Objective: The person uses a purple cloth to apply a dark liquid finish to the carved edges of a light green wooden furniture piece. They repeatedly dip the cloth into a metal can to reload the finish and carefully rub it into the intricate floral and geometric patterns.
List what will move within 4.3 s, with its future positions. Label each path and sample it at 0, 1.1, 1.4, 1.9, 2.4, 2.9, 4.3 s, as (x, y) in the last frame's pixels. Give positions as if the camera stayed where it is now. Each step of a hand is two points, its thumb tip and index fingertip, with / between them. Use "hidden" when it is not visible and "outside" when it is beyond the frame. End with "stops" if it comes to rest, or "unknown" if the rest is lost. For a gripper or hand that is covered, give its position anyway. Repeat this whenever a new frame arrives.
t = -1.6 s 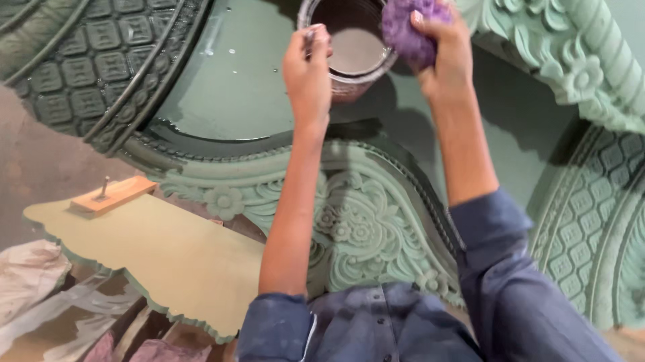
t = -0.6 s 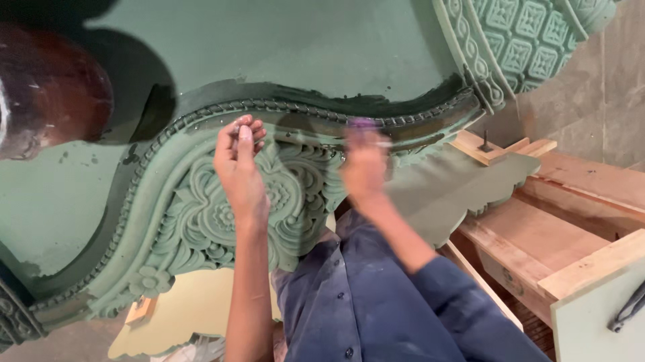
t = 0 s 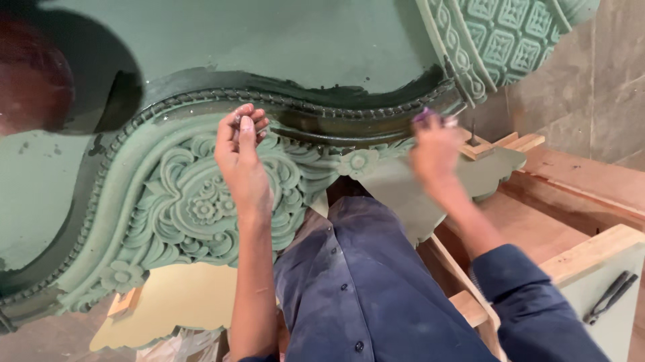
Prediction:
purple cloth: (425, 121) (405, 126) (426, 96) (436, 95) (340, 121) (217, 106) (198, 96)
left hand: (245, 120)/(250, 109) (297, 108)/(303, 98) (300, 108)/(306, 97) (292, 109)/(297, 97) (220, 133)/(225, 120) (171, 167)/(173, 153) (106, 180)/(104, 167)
right hand: (417, 144)/(411, 127) (411, 148)/(398, 129) (416, 126)/(415, 100) (431, 121)/(427, 99) (354, 136)/(337, 113) (231, 135)/(209, 108) (208, 121)/(181, 91)

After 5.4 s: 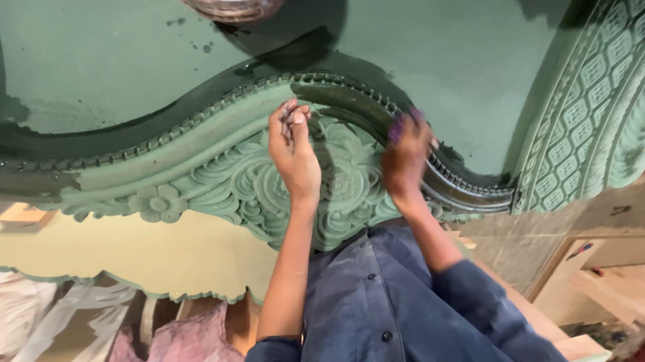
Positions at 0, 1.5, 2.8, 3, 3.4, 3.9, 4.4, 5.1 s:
purple cloth: (406, 124) (341, 98) (341, 97) (367, 66) (308, 75) (310, 68) (284, 75) (375, 90)
left hand: (298, 116)/(296, 101) (298, 138)/(294, 128) (235, 163)/(232, 149) (231, 162)/(227, 149) (226, 163)/(221, 150) (233, 156)/(226, 145) (239, 153)/(232, 141) (239, 152)/(230, 140)
right hand: (393, 140)/(403, 112) (358, 118)/(328, 103) (348, 102)/(342, 82) (358, 87)/(365, 63) (311, 116)/(303, 94) (332, 103)/(305, 78) (307, 104)/(284, 72) (370, 107)/(367, 76)

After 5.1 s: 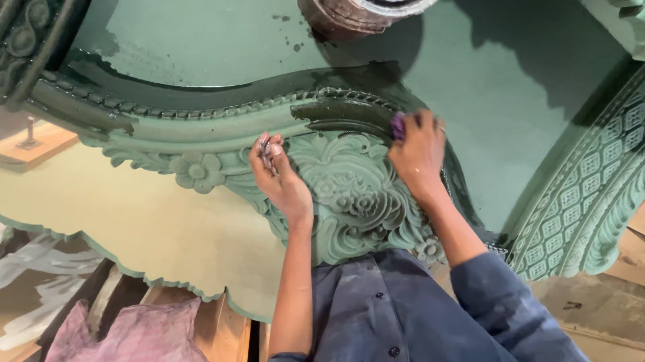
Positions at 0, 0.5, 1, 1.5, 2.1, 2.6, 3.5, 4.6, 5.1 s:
purple cloth: (402, 126) (324, 86) (312, 84) (453, 225) (444, 212) (412, 173) (441, 237) (485, 270) (486, 268)
left hand: (274, 147)/(266, 134) (275, 147)/(266, 134) (278, 149)/(269, 135) (374, 158)/(368, 143) (396, 178)/(390, 162) (417, 190)/(413, 173) (448, 217)/(444, 200) (468, 228)/(467, 212) (479, 231)/(478, 215)
right hand: (394, 139)/(399, 112) (335, 113)/(331, 86) (314, 111)/(310, 84) (443, 230)/(460, 210) (435, 225)/(446, 202) (403, 195)/(416, 171) (426, 252)/(443, 231) (476, 280)/(485, 267) (479, 264)/(501, 272)

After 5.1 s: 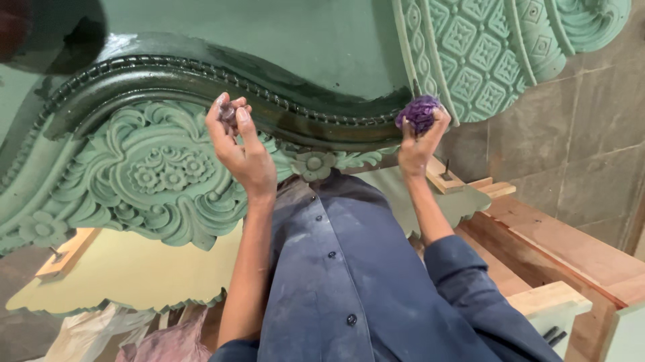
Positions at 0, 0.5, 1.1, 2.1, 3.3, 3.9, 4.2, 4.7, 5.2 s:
purple cloth: (419, 115) (417, 112) (432, 110) (420, 122) (418, 127) (371, 156) (368, 149) (379, 151) (415, 133)
left hand: (241, 111)/(226, 95) (252, 111)/(237, 92) (251, 111)/(235, 92) (264, 103)/(249, 82) (257, 105)/(242, 85) (260, 102)/(244, 82) (263, 101)/(246, 81) (270, 101)/(252, 80) (284, 100)/(270, 77)
right hand: (411, 116)/(439, 105) (395, 118)/(417, 111) (413, 117)/(439, 109) (426, 137)/(428, 120) (405, 154)/(407, 128) (377, 168)/(374, 143) (374, 163)/(370, 141) (380, 164)/(372, 140) (406, 147)/(400, 126)

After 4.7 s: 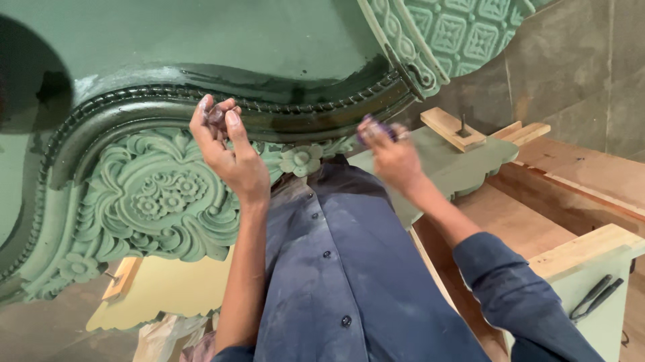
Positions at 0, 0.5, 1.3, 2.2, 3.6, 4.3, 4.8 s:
purple cloth: (375, 134) (412, 106) (394, 125) (312, 121) outside outside outside
left hand: (231, 115)/(209, 97) (245, 111)/(225, 90) (240, 118)/(219, 99) (217, 128)/(194, 113) (130, 207)/(121, 198) outside outside
right hand: (379, 147)/(365, 124) (405, 124)/(394, 102) (389, 146)/(381, 120) (328, 141)/(318, 117) outside outside outside

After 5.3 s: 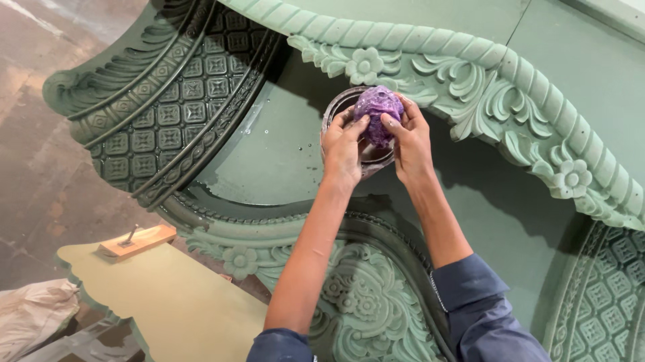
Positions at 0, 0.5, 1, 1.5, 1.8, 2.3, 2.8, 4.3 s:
purple cloth: (378, 113) (379, 112) (394, 113) (388, 127) (394, 135) (390, 138) (377, 161) (384, 124)
left hand: (365, 118)/(360, 107) (369, 120)/(362, 116) (390, 131)/(382, 122) (351, 134)/(351, 127) (346, 135)/(351, 130) (347, 139)/(351, 135) (343, 140)/(345, 137) (376, 128)/(367, 118)
right hand: (380, 119)/(392, 91) (377, 115)/(379, 100) (394, 116)/(403, 92) (384, 113)/(378, 111) (385, 126)/(382, 120) (385, 126)/(378, 120) (387, 166)/(375, 159) (393, 119)/(388, 108)

